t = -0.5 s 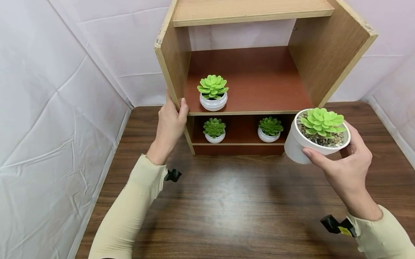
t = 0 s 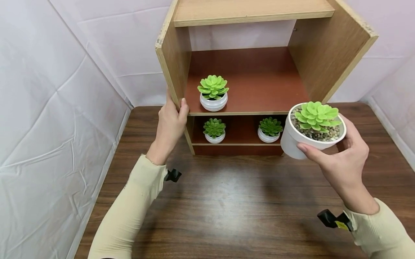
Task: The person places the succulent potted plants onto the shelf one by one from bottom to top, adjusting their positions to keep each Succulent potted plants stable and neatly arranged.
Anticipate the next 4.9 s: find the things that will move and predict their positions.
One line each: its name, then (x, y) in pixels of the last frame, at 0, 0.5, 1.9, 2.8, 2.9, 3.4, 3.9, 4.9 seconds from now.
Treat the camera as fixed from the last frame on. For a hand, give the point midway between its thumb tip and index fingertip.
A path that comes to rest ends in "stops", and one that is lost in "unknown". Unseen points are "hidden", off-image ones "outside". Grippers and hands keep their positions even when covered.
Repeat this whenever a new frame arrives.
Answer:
succulent in large white pot: (313, 131) (310, 121) (301, 94) (295, 86) (294, 85) (291, 83) stops
left hand: (184, 95) (184, 94) (184, 94) (183, 93) (183, 93) (184, 94) (183, 94) (187, 107)
right hand: (310, 127) (308, 118) (297, 92) (289, 85) (288, 83) (285, 80) (284, 77) (298, 96)

